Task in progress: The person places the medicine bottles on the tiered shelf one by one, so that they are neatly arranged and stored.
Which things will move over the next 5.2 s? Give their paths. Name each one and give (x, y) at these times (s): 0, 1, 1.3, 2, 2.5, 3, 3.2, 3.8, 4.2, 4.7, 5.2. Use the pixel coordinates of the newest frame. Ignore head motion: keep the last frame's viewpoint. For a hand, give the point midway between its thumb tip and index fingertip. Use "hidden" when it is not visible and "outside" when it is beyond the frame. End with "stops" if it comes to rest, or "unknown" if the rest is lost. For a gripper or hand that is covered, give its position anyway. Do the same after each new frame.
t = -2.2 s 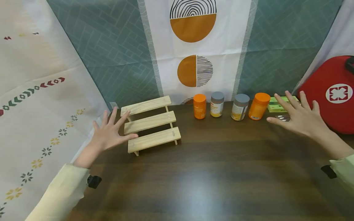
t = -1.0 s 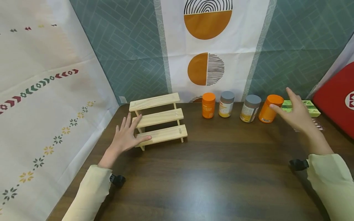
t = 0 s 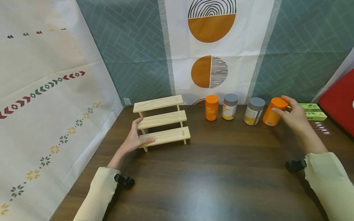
large orange medicine bottle: (274, 112) (275, 109) (283, 104) (284, 87) (269, 79) (242, 78) (230, 79) (203, 82) (179, 85) (154, 83) (143, 92)
right hand: (277, 101) (277, 98) (287, 93) (291, 76) (274, 66) (245, 66) (233, 66) (203, 71) (176, 73) (151, 73) (139, 81)

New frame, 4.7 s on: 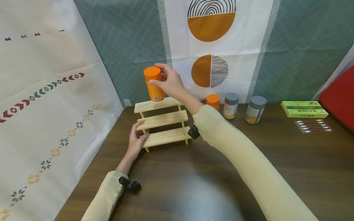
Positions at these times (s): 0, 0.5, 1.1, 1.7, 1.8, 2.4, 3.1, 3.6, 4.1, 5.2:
large orange medicine bottle: (154, 83) (143, 92) stops
right hand: (151, 73) (139, 81) (138, 84) (141, 85) (145, 85) (169, 89) (203, 98) (215, 91) (234, 82) (260, 90)

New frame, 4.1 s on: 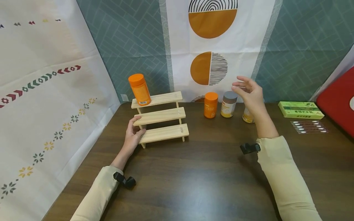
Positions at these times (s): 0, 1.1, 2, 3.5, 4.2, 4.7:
larger gray-capped medicine bottle: (247, 115) (247, 115) (247, 115) (255, 109) (256, 103) (257, 102)
right hand: (233, 81) (259, 89) (252, 99) (252, 99) (254, 94) (255, 92)

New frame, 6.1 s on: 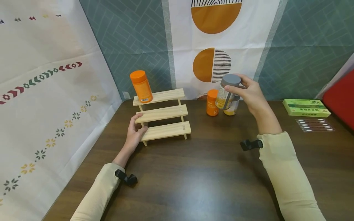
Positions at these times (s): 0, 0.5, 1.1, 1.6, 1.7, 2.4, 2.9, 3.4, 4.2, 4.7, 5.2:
larger gray-capped medicine bottle: (227, 92) (208, 82) (180, 76) (169, 81) stops
right hand: (226, 79) (206, 69) (176, 64) (164, 70) (164, 71) (164, 72) (170, 72) (188, 72) (214, 77) (235, 73) (239, 77)

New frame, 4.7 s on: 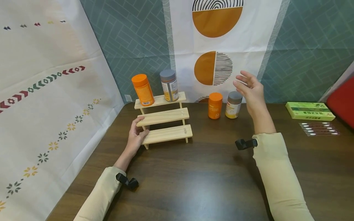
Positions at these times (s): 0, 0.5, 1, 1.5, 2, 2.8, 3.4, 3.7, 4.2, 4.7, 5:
smaller gray-capped medicine bottle: (233, 105) (233, 105) (233, 105) (233, 105) (233, 105) (235, 105) (235, 105) (236, 103) (238, 100) (238, 95) (238, 92)
right hand: (236, 76) (241, 80) (239, 86) (236, 90) (233, 94) stops

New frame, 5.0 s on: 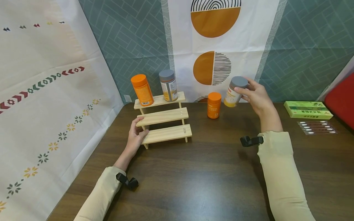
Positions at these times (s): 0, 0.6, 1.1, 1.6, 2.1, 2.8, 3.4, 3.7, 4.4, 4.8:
smaller gray-capped medicine bottle: (235, 91) (231, 86) (214, 91) (177, 103) (153, 105) (147, 107) (144, 107) stops
right hand: (236, 81) (231, 76) (213, 81) (175, 92) (151, 95) (144, 97) (142, 99) (141, 99) (144, 101) (150, 102)

